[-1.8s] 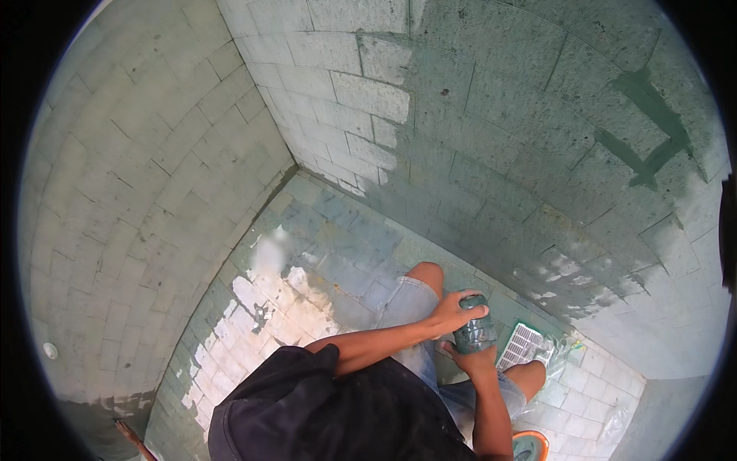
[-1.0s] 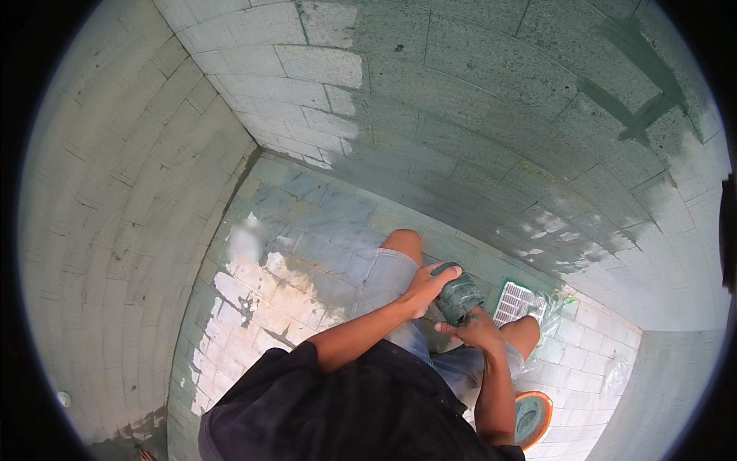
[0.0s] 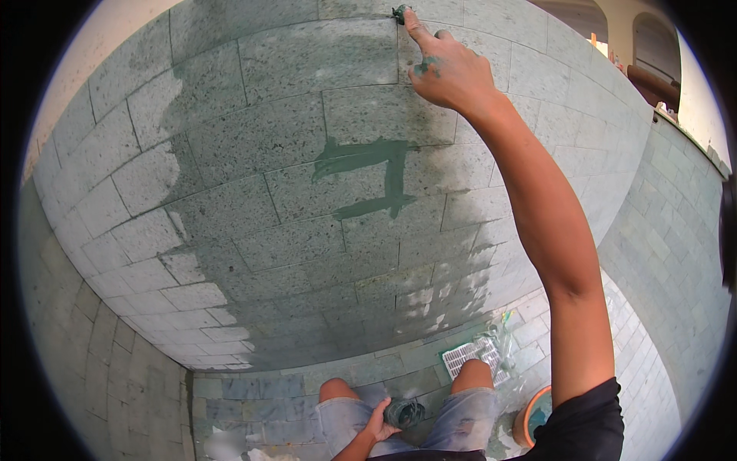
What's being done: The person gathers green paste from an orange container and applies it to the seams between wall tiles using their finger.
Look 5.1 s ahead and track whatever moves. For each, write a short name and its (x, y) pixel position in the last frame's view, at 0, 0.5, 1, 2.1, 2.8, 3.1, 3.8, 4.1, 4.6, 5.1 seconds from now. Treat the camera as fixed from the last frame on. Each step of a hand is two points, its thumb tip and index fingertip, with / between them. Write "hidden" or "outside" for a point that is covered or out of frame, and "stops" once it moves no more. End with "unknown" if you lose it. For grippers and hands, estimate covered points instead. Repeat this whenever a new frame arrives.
small cup coated in green paste: (405, 413) (411, 419) (409, 416) (360, 387) (362, 384) (356, 378) (363, 368) (362, 366) (376, 386) (382, 381)
left hand: (388, 399)/(405, 403) (399, 403)/(408, 406) (393, 399)/(408, 403) (332, 383)/(348, 370) (336, 382)/(349, 370) (331, 377)/(348, 367) (336, 367)/(356, 358) (337, 365)/(355, 355) (354, 383)/(375, 379) (360, 375)/(379, 373)
right hand: (421, 70)/(408, 16) (422, 98)/(403, 59) (430, 83)/(439, 75) (412, 364)/(414, 353) (405, 365)/(408, 360) (405, 335)/(408, 336) (408, 264)/(401, 241) (411, 293)/(403, 261) (403, 281)/(401, 244) (411, 279)/(402, 241)

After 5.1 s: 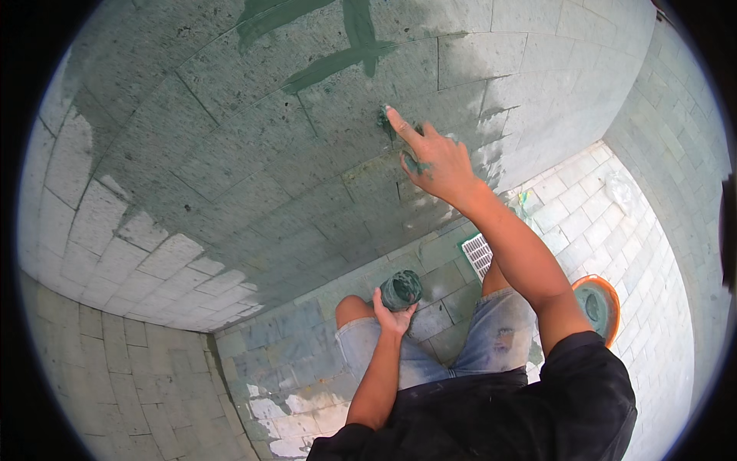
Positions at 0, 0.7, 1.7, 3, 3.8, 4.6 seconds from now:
small cup coated in green paste: (401, 290) (399, 294) (400, 294) (421, 293) (393, 306) (386, 312)
left hand: (376, 289)/(396, 282) (374, 291)/(395, 284) (374, 293)/(395, 285) (388, 286)/(406, 283) (362, 315)/(381, 296) (354, 321)/(372, 301)
right hand: (410, 162)/(389, 114) (432, 167)/(394, 145) (425, 194)/(394, 162) (387, 180)/(402, 131) (357, 154)/(364, 103) (356, 149)/(373, 90)

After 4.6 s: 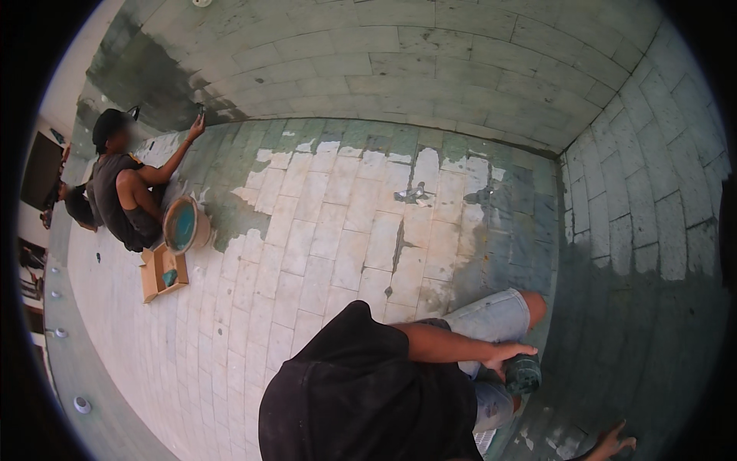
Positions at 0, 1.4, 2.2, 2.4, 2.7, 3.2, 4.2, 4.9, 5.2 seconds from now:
small cup coated in green paste: (522, 373) (507, 367) (507, 369) (507, 368) stops
right hand: (622, 417)/(636, 448) outside/(627, 456) (616, 423)/(619, 449) (626, 400)/(634, 422) (620, 417)/(625, 438) (621, 414)/(630, 438) (623, 398)/(640, 417) (621, 402)/(643, 415) (596, 448)/(616, 460)

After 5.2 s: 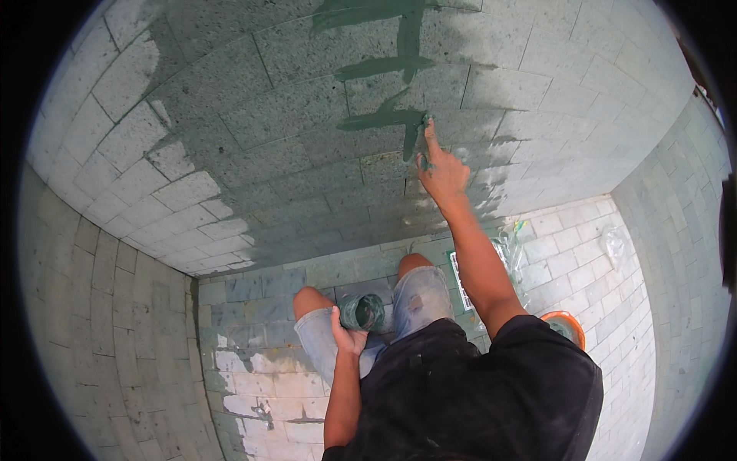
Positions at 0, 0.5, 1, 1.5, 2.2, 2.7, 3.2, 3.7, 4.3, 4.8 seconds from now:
small cup coated in green paste: (362, 312) (365, 313) (364, 311) (352, 300) (343, 289) (375, 283) (356, 273) (334, 303) (353, 305) (359, 301)
left hand: (333, 306)/(350, 296) (336, 307)/(352, 297) (336, 307)/(352, 297) (319, 298)/(345, 285) (322, 280)/(325, 262) (352, 270)/(365, 259) (327, 264)/(350, 254) (304, 296)/(325, 285) (330, 295)/(347, 289) (334, 292)/(350, 289)
right hand: (417, 158)/(422, 119) (423, 180)/(411, 143) (417, 162)/(416, 119) (404, 239)/(396, 204) (359, 323)/(374, 321) (367, 321)/(376, 313) (391, 271)/(396, 245) (353, 82)/(371, 18) (349, 80)/(392, 25) (320, 88)/(340, 23)

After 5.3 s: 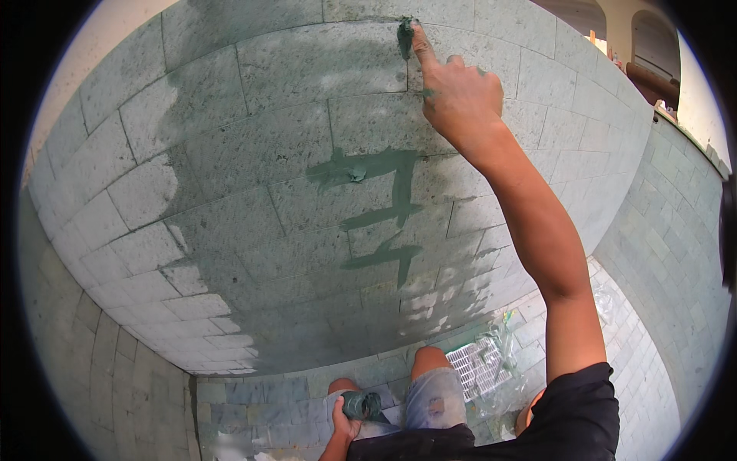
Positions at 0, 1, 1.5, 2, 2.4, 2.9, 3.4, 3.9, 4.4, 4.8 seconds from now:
right hand: (437, 91)/(420, 32) (418, 75)/(413, 51) (443, 151)/(414, 109) (440, 93)/(411, 52) (437, 145)/(414, 109) (440, 71)/(425, 29) (438, 119)/(415, 80) (405, 150)/(401, 87) (392, 158)/(409, 95) (340, 166)/(347, 101)

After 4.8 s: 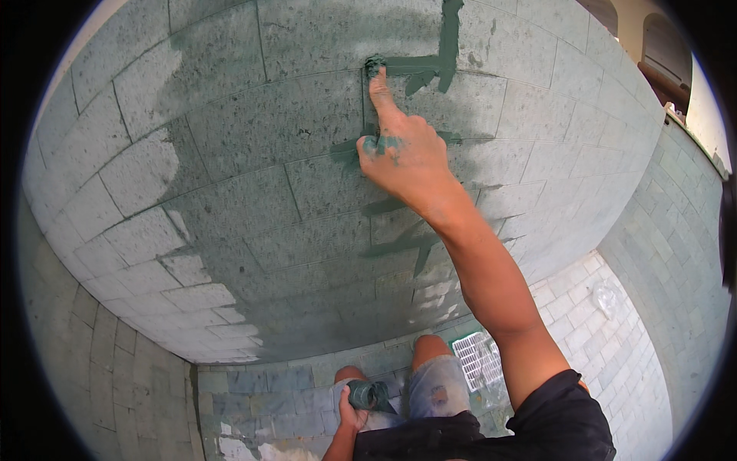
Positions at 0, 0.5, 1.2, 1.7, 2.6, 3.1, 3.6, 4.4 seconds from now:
right hand: (366, 144)/(375, 74) (419, 127)/(454, 78) (415, 82)/(425, 16) (474, 66)/(459, 27) (422, 59)/(446, 7) (360, 58)/outside (417, 53)/(442, 7) (449, 49)/(463, 5)

